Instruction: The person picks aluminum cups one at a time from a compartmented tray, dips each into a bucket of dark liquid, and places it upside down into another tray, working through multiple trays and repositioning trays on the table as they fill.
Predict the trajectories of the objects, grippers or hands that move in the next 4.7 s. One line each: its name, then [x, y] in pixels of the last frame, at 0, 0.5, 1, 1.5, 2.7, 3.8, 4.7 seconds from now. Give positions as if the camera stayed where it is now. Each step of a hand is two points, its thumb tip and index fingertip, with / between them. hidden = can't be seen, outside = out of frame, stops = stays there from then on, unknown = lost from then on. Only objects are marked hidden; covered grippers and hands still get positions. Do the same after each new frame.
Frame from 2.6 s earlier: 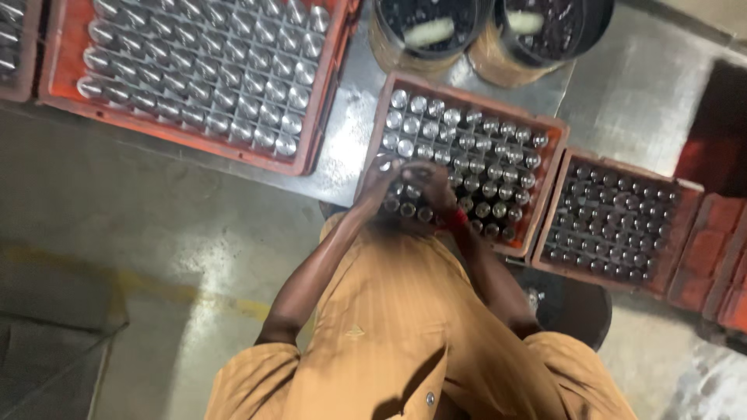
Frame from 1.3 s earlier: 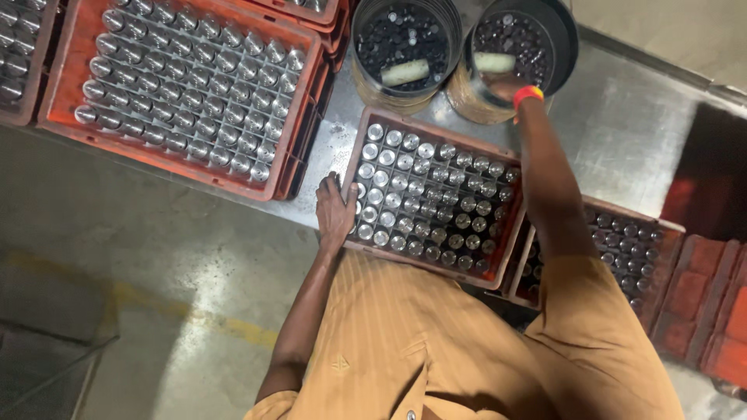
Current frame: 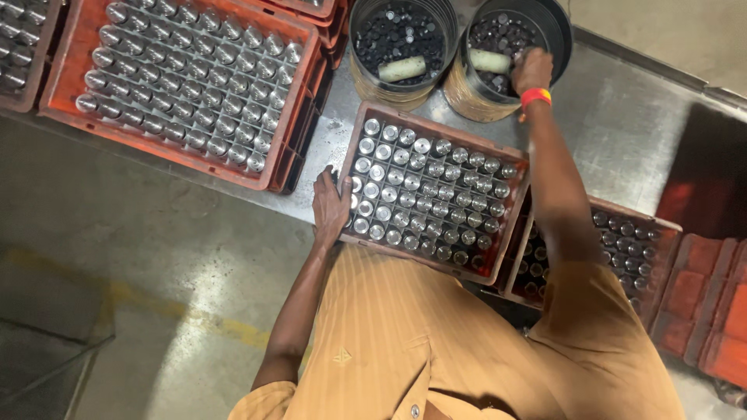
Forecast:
handful of small dark pieces: [525, 58] [391, 196] [372, 210] [360, 208] [369, 201] [366, 184] [375, 207]
left hand: [349, 176]/[330, 165] [383, 181]/[401, 181] [371, 192]/[381, 196] [358, 188]/[366, 187] [363, 173]/[372, 178] [367, 156]/[378, 163] [377, 182]/[387, 195]
right hand: [512, 43]/[522, 46] [391, 170]/[386, 166] [393, 187]/[392, 180] [386, 185]/[388, 179] [381, 188]/[374, 178] [383, 153]/[384, 147] [396, 200]/[399, 186]

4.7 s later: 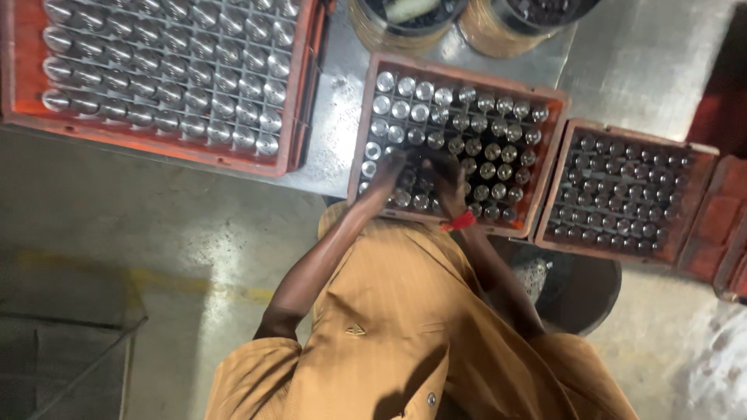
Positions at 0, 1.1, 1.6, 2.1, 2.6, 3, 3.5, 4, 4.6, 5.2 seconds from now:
handful of small dark pieces: [404, 175] [396, 179] [405, 171] [398, 177] [409, 165] [406, 167] [413, 166] [400, 159] [413, 170] hidden
left hand: [404, 149]/[413, 160] [389, 162]/[402, 164] [412, 164]/[411, 150] [393, 159]/[400, 156] [412, 150]/[420, 144] [409, 148]/[416, 141] [420, 156]/[415, 129] [401, 140]/[409, 133] [426, 167]/[427, 158] [374, 146]/[349, 134]
right hand: [425, 165]/[427, 149] [438, 166]/[439, 162] [422, 162]/[416, 161] [428, 130]/[430, 133] [431, 135]/[430, 127] [439, 103]/[440, 102] [428, 146]/[418, 142] [442, 80]/[446, 76] [451, 180]/[453, 171] [493, 109]/[490, 107]

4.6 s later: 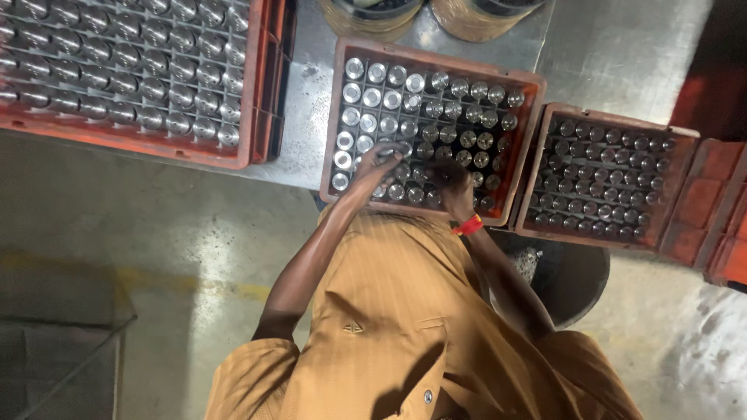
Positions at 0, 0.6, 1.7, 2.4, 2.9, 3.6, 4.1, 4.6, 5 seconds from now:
handful of small dark pieces: hidden hidden outside [411, 156] [392, 170] [404, 171] [386, 163] [396, 155] [375, 157]
left hand: [402, 158]/[404, 148] [346, 136]/[320, 124] [337, 121]/[311, 119] [384, 134]/[406, 140] [390, 145]/[404, 146] [408, 153]/[411, 138] [386, 142]/[397, 138] [405, 139]/[406, 132] [379, 135]/[390, 135]
right hand: [429, 170]/[431, 161] [468, 94]/[465, 91] outside [432, 126]/[428, 125] [440, 138]/[442, 134] [418, 156]/[409, 149] [419, 132]/[423, 129] [409, 145]/[406, 140] [423, 97]/[427, 95]

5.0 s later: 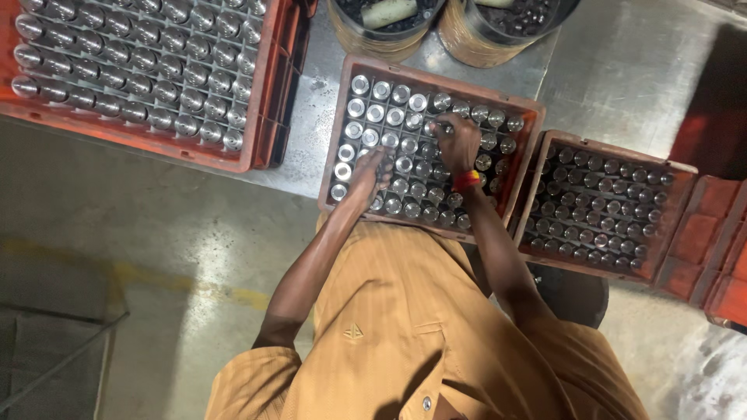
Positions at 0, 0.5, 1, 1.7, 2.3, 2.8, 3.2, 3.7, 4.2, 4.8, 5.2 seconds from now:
handful of small dark pieces: [381, 170] [395, 169] [381, 172] [399, 189] [428, 211] [417, 200] [427, 203] [402, 190] [408, 188] [401, 177] [406, 183]
left hand: [385, 149]/[396, 150] [405, 148]/[412, 148] [379, 143]/[395, 151] [395, 172]/[403, 174] [436, 189]/[440, 185] [416, 181]/[420, 179] [436, 188]/[434, 177] [399, 171]/[413, 170] [417, 165]/[428, 171] [374, 145]/[420, 148] [375, 153]/[418, 155]
right hand: [431, 116]/[435, 114] [425, 146]/[422, 137] [443, 86]/[446, 87] [442, 199]/[444, 193] [441, 203]/[435, 189] [446, 197]/[447, 195] [441, 198]/[438, 186] [433, 167]/[442, 168] [441, 178]/[445, 168] [450, 147]/[455, 142] [446, 152]/[451, 146]

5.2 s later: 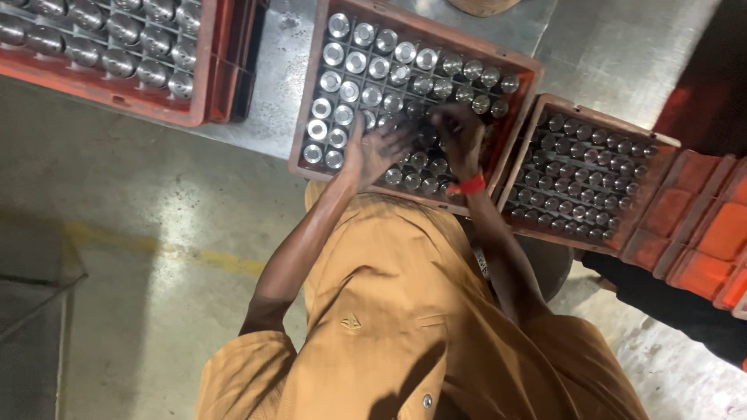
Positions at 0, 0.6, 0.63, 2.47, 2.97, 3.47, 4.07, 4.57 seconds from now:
handful of small dark pieces: hidden hidden hidden hidden hidden outside [414, 162] [396, 156]
left hand: [356, 111]/[402, 115] [345, 97]/[398, 91] [347, 97]/[400, 91] [340, 147]/[330, 137] [342, 154]/[336, 146] [342, 150]/[336, 141] [413, 136]/[430, 142] [399, 139]/[410, 136]
right hand: [433, 114]/[439, 107] [433, 91]/[434, 86] [423, 106]/[424, 98] unknown

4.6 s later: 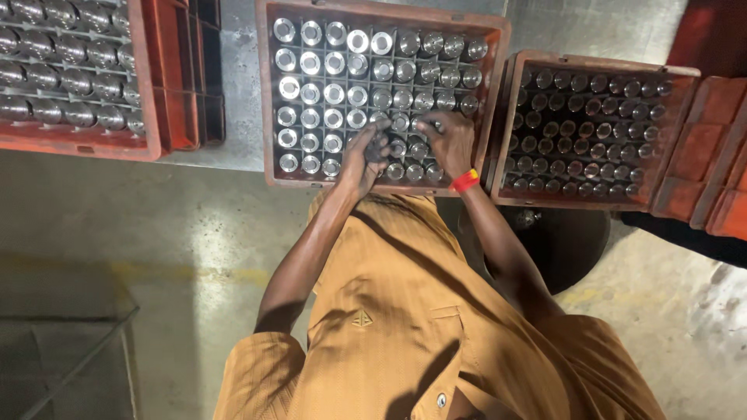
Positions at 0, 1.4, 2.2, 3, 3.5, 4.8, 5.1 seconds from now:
handful of small dark pieces: [377, 148] [399, 137] [375, 148] [379, 137] [379, 141] [401, 153] [422, 162]
left hand: [376, 130]/[387, 125] [407, 125]/[406, 111] [366, 128]/[384, 131] [384, 120]/[389, 104] [370, 123]/[387, 121] [410, 136]/[420, 134] [429, 146]/[435, 139]
right hand: [421, 126]/[426, 122] [414, 133]/[411, 122] [425, 92]/[432, 92] [435, 79]/[429, 72] [440, 46]/[442, 40] [443, 144]/[444, 141] [445, 158]/[446, 151]

